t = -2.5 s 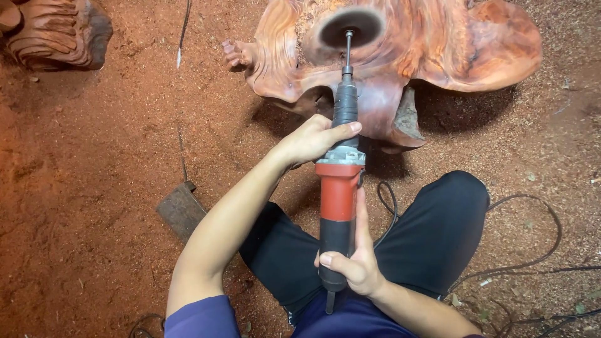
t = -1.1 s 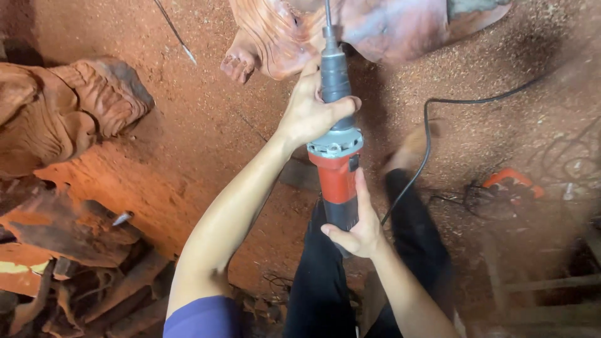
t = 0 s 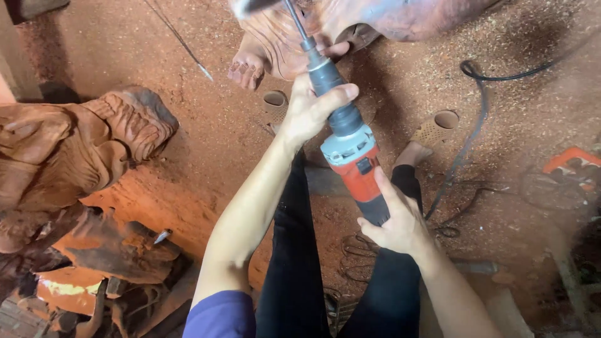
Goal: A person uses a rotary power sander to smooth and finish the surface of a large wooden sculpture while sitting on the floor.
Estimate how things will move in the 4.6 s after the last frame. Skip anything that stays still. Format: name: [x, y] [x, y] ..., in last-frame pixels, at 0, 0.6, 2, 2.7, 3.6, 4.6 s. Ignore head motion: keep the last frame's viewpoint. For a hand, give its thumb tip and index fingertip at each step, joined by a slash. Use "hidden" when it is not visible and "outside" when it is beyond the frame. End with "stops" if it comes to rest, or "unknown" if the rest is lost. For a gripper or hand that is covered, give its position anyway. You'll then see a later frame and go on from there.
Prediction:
red and black rotary sander: [349, 150] [345, 147] [346, 139] [352, 140] [363, 136] [332, 193]
left hand: [351, 93]/[346, 48] [340, 89]/[346, 55] [340, 73]/[342, 77] [364, 77]/[353, 87] [377, 71]/[360, 79] [338, 144]/[322, 108]
right hand: [364, 222]/[379, 170] [371, 223]/[380, 167] [367, 226]/[380, 162] [359, 227]/[381, 163] [366, 214]/[391, 158] [347, 268]/[360, 207]

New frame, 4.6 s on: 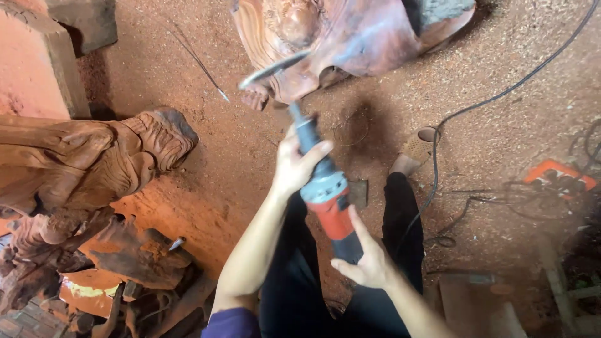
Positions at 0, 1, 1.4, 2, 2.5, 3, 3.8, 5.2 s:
red and black rotary sander: [325, 191] [374, 116] [371, 114] [367, 123] [363, 126] [305, 150] [312, 83] [322, 49]
left hand: [328, 146]/[319, 118] [400, 66]/[390, 68] [386, 62]/[381, 62] [369, 73]/[367, 77] [364, 74]/[364, 83] [294, 99]/[309, 92] [316, 49]/[326, 51] outside/[329, 4]
right hand: [338, 264]/[353, 209] [352, 202]/[392, 144] [359, 204]/[392, 145] [368, 209]/[389, 145] [381, 216]/[391, 156] [325, 242]/[343, 170] [290, 169]/[336, 97] [332, 135]/[355, 70]

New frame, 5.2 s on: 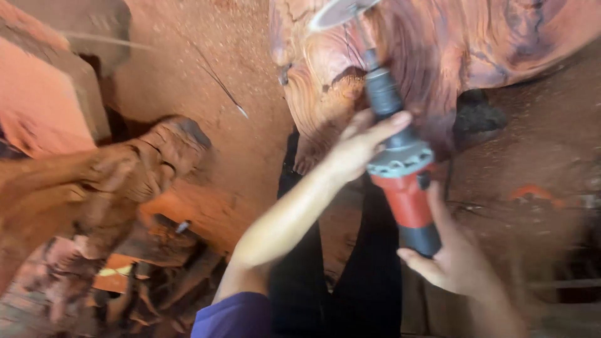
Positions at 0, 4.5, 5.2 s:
red and black rotary sander: [400, 164] outside outside
left hand: [401, 121]/[412, 115] outside outside
right hand: [407, 257]/[434, 184] outside outside

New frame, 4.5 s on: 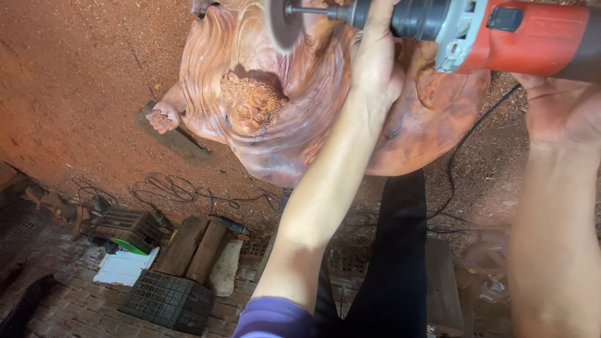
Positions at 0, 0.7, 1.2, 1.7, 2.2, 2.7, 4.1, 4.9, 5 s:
red and black rotary sander: [467, 34] [441, 41] [439, 51] [435, 41] [430, 31] [432, 33] [421, 58] [406, 68] [410, 71]
left hand: outside/[412, 3] [376, 1]/[393, 3] [381, 6]/[395, 11] [371, 3]/[392, 5] [361, 3]/outside [361, 2]/outside [386, 2]/[385, 6] [375, 15]/[373, 15] [383, 15]/[381, 17]
right hand: outside/[570, 13] [570, 97]/[548, 43] [561, 92]/[563, 56] [575, 78]/[578, 17] [581, 61]/[552, 13] [587, 58]/[566, 15] [502, 108]/[483, 83] [482, 120]/[461, 94] [478, 123]/[458, 97]

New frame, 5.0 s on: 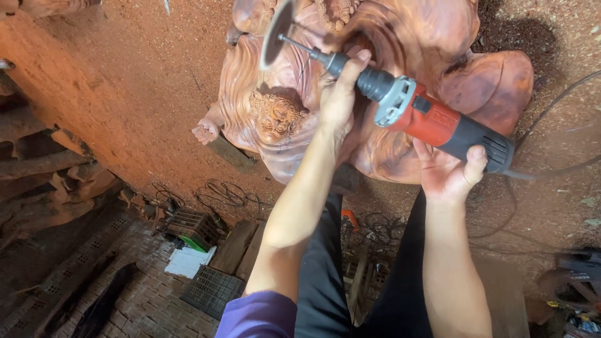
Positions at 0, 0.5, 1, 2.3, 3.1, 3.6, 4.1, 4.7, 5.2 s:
red and black rotary sander: [398, 103] [370, 169] [367, 110] [411, 181] [310, 114] [275, 104] [297, 134] [275, 110] [274, 123]
left hand: [361, 59]/[364, 58] [358, 81]/[378, 86] [394, 61]/[390, 40] [442, 144]/[434, 130] [336, 74]/[330, 74] [300, 64]/[298, 65] [297, 88]/[295, 52] [251, 111]/[247, 71] [259, 123]/[267, 99]
right hand: [475, 149]/[459, 120] [436, 248]/[429, 204] [345, 209]/[385, 148] [375, 257]/[423, 210] [279, 193]/[323, 147] [247, 187]/[289, 141] [299, 217]/[324, 158] [316, 212]/[321, 137] [305, 206]/[305, 138]

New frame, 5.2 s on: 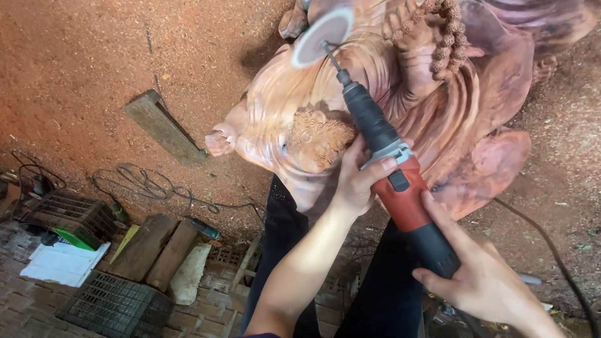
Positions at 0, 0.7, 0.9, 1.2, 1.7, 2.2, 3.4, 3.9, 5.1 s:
red and black rotary sander: [392, 164] [400, 155] [401, 157] [404, 179] [413, 187] [390, 190] [358, 206] [350, 211] [349, 229]
left hand: [390, 167]/[393, 132] [399, 164]/[394, 130] [399, 166]/[395, 135] [404, 187]/[404, 155] [427, 194]/[419, 155] [385, 150]/[379, 131] [368, 149]/[351, 105] [365, 162]/[361, 160] [399, 183]/[386, 151]
right hand: [427, 280]/[426, 193] [475, 270]/[444, 181] [471, 273]/[443, 184] [448, 298]/[436, 208] [447, 288]/[438, 211] [414, 281]/[409, 212] [373, 285]/[365, 223] [355, 288]/[356, 231] [325, 312]/[338, 250]

